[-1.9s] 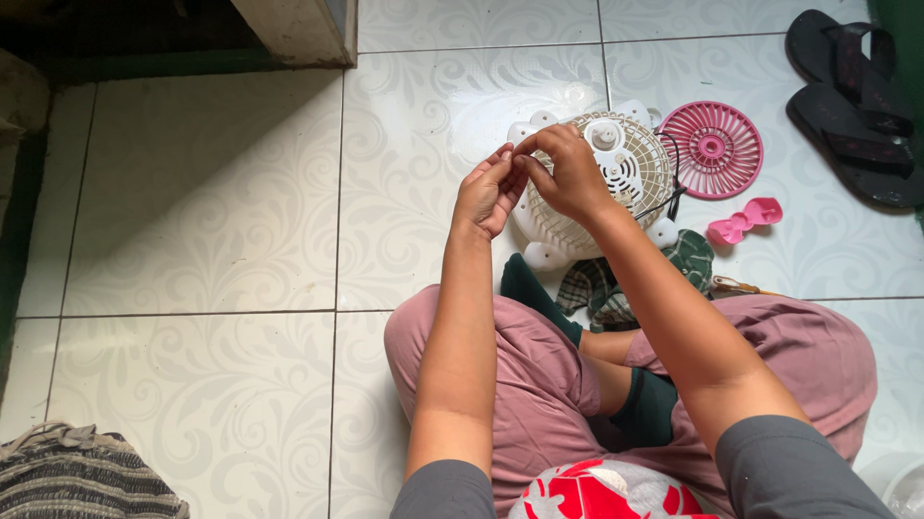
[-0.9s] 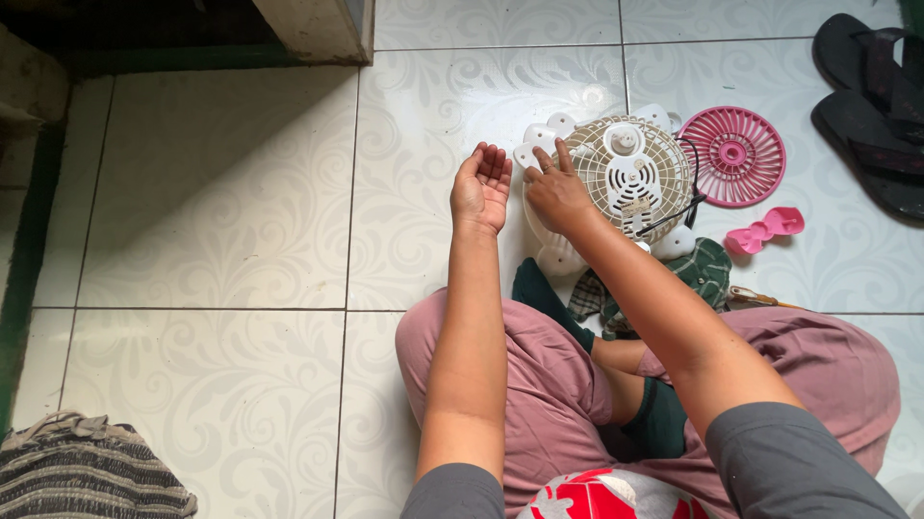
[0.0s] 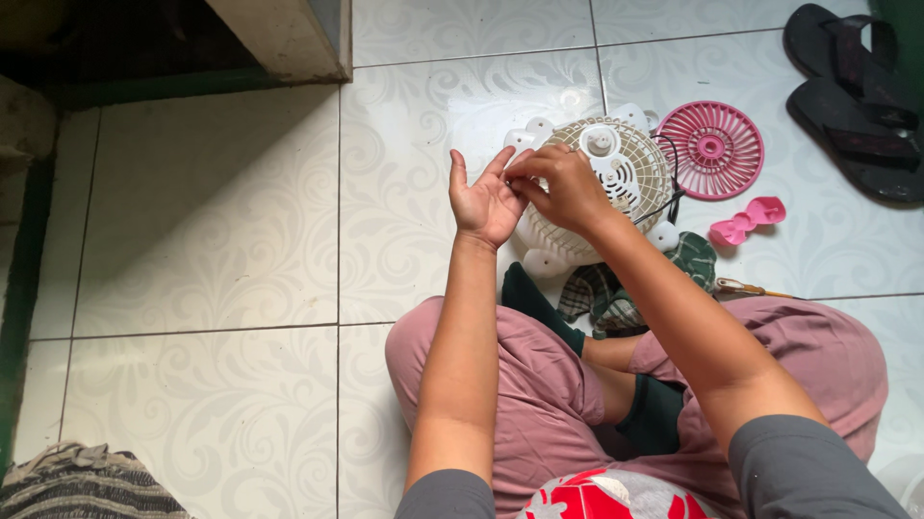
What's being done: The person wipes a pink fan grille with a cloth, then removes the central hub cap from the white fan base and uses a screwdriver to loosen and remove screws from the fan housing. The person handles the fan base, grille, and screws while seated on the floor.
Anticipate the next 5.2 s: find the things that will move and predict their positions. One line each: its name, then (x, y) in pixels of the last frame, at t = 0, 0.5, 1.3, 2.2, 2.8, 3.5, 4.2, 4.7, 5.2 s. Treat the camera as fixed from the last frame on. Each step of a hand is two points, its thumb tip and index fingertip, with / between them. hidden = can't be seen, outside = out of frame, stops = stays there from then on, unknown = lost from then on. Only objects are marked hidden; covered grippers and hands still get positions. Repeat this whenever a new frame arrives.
white fan body with wire cage: (596, 187) (596, 187) (586, 185) (570, 192) (568, 187) (549, 190) (567, 184) (565, 202) (565, 202)
small metal screws: hidden hidden hidden hidden hidden hidden (416, 168) (485, 165) (531, 157)
left hand: (449, 153)/(516, 147) (488, 152)/(499, 156) (523, 160)/(494, 176) (551, 196)/(467, 173) (553, 198)/(471, 177) (553, 193)/(476, 176) (565, 173)/(485, 167) (514, 154)/(514, 143) (524, 168)/(534, 159)
right hand: (516, 187)/(509, 176) (637, 130)/(635, 124) (654, 211)/(659, 209) (621, 136)/(623, 134) (617, 112)/(621, 112) (500, 96)/(493, 92) (425, 164)/(422, 169) (497, 164)/(482, 159) (543, 165)/(532, 154)

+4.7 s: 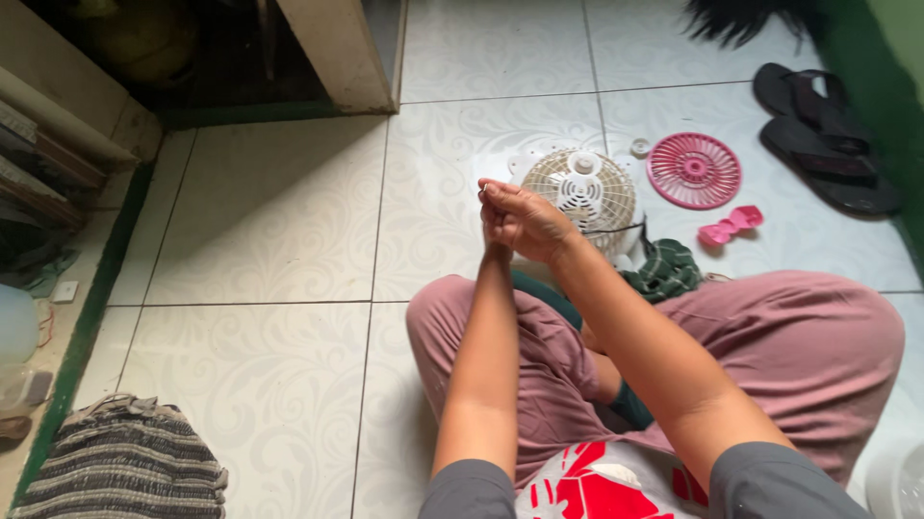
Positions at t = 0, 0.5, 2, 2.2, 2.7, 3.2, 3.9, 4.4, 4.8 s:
white fan body with wire cage: (579, 202) (579, 202) (579, 202) (579, 202) (579, 202) (579, 202) (579, 202) (554, 244) (552, 243)
green plaid cloth: (661, 271) (661, 271) (518, 238) (528, 236) (641, 325) (641, 343) stops
small metal screws: (484, 187) (523, 183) hidden hidden hidden (473, 182) (494, 179) (487, 239) (486, 238)
left hand: (510, 192)/(510, 185) (517, 193)/(525, 187) (524, 194)/(523, 185) (538, 198)/(528, 188) (452, 184)/(452, 178) (470, 188)/(469, 180) (489, 188)/(491, 179) (499, 233)/(491, 233) (500, 233)/(494, 232)
right hand: (494, 186)/(482, 183) (532, 188)/(523, 181) (519, 178)/(524, 169) (538, 170)/(536, 172) (649, 267)/(654, 274) (589, 237)/(587, 227) (502, 159)/(501, 153) (542, 176)/(541, 174) (543, 180)/(540, 179)

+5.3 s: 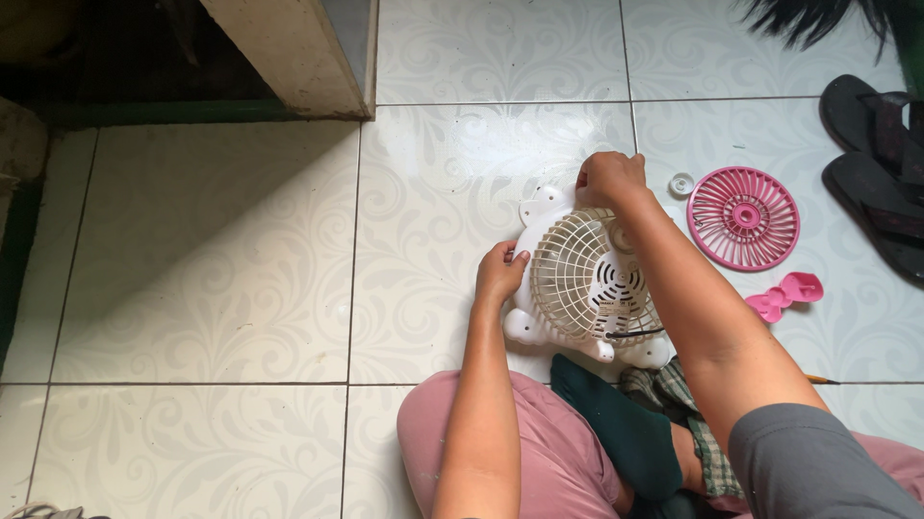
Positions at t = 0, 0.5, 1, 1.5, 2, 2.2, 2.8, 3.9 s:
white fan body with wire cage: (592, 278) (593, 280) (592, 279) (593, 278) (593, 281) (592, 281) (581, 255) (586, 241)
green plaid cloth: (683, 411) (683, 411) (683, 411) (683, 411) (683, 411) (683, 411) (683, 411) (676, 275)
left hand: (526, 254)/(519, 246) (526, 254)/(519, 247) (526, 254)/(519, 246) (525, 255)/(519, 247) (524, 257)/(518, 247) (523, 257)/(517, 249) (500, 251)/(494, 249) (519, 270)/(511, 267)
right hand: (588, 197)/(584, 195) (587, 195)/(585, 194) (586, 194)/(586, 192) (588, 195)/(586, 190) (582, 200)/(580, 184) (595, 186)/(590, 175) (773, 308)/(779, 300) (626, 253)/(613, 209)

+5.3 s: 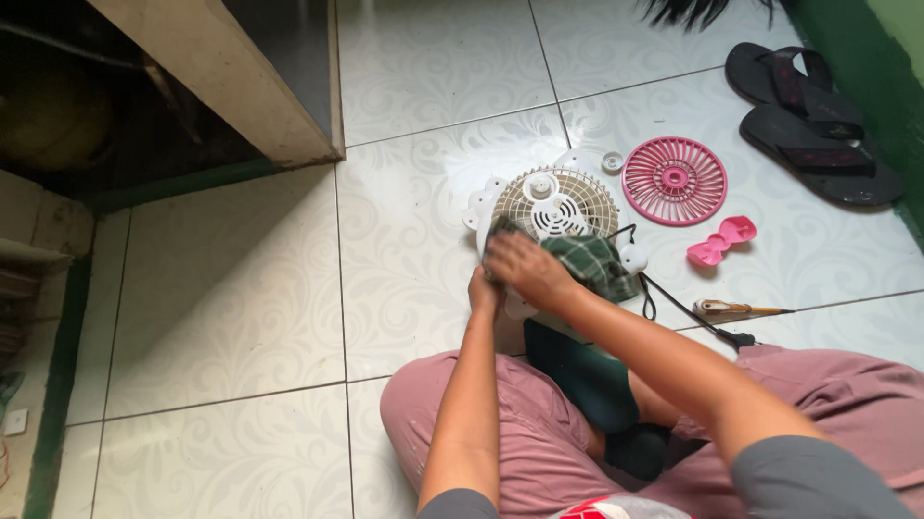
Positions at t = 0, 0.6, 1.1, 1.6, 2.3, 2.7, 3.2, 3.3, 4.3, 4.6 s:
white fan body with wire cage: (552, 219) (550, 227) (554, 227) (552, 220) (568, 213) (574, 208) (575, 209) (576, 209) stops
green plaid cloth: (573, 262) (610, 246) (640, 315) outside (842, 298) stops
orange screwdriver: (738, 308) (738, 308) (738, 308) (738, 308) (719, 273) (631, 283) (607, 286) (606, 286) hidden hidden
left hand: (498, 264)/(496, 269) (503, 262)/(498, 264) (501, 257)/(493, 262) (502, 255)/(501, 259) (551, 298)/(544, 299) (566, 296)/(555, 296) (567, 296)/(554, 298) (568, 296)/(554, 298) (585, 291)/(573, 273) (582, 286)/(585, 270)
right hand: (509, 265)/(489, 250) (598, 232)/(577, 212) (660, 316)/(639, 284) outside (734, 291)/(721, 263) (636, 290)/(645, 269) (608, 294)/(610, 272) (607, 295)/(607, 272) (573, 275)/(608, 272) (574, 286)/(591, 265)

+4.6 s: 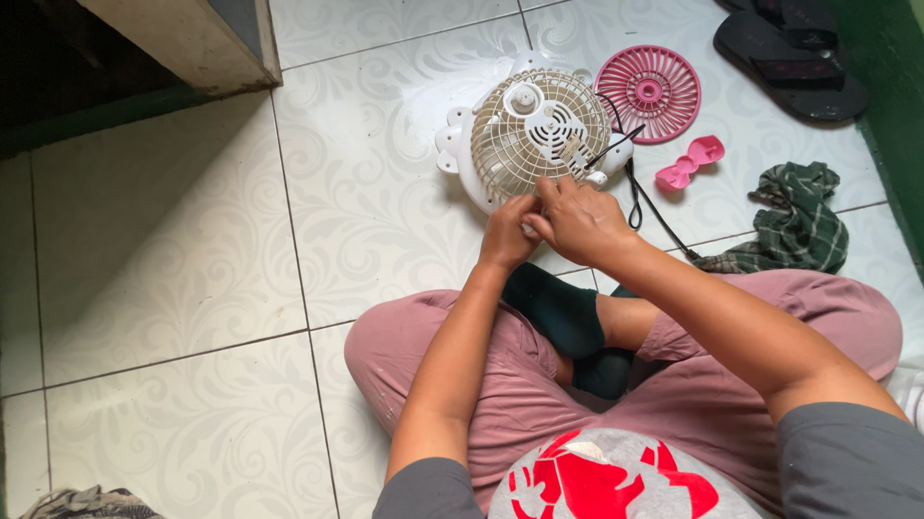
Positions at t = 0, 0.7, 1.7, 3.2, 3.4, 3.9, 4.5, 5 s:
right hand: (530, 221)/(547, 197) (546, 218)/(554, 195) (532, 206)/(554, 195) (554, 206)/(540, 189) (559, 209)/(542, 198) (549, 209)/(551, 196) (547, 197)/(563, 198) (543, 208)/(572, 205)

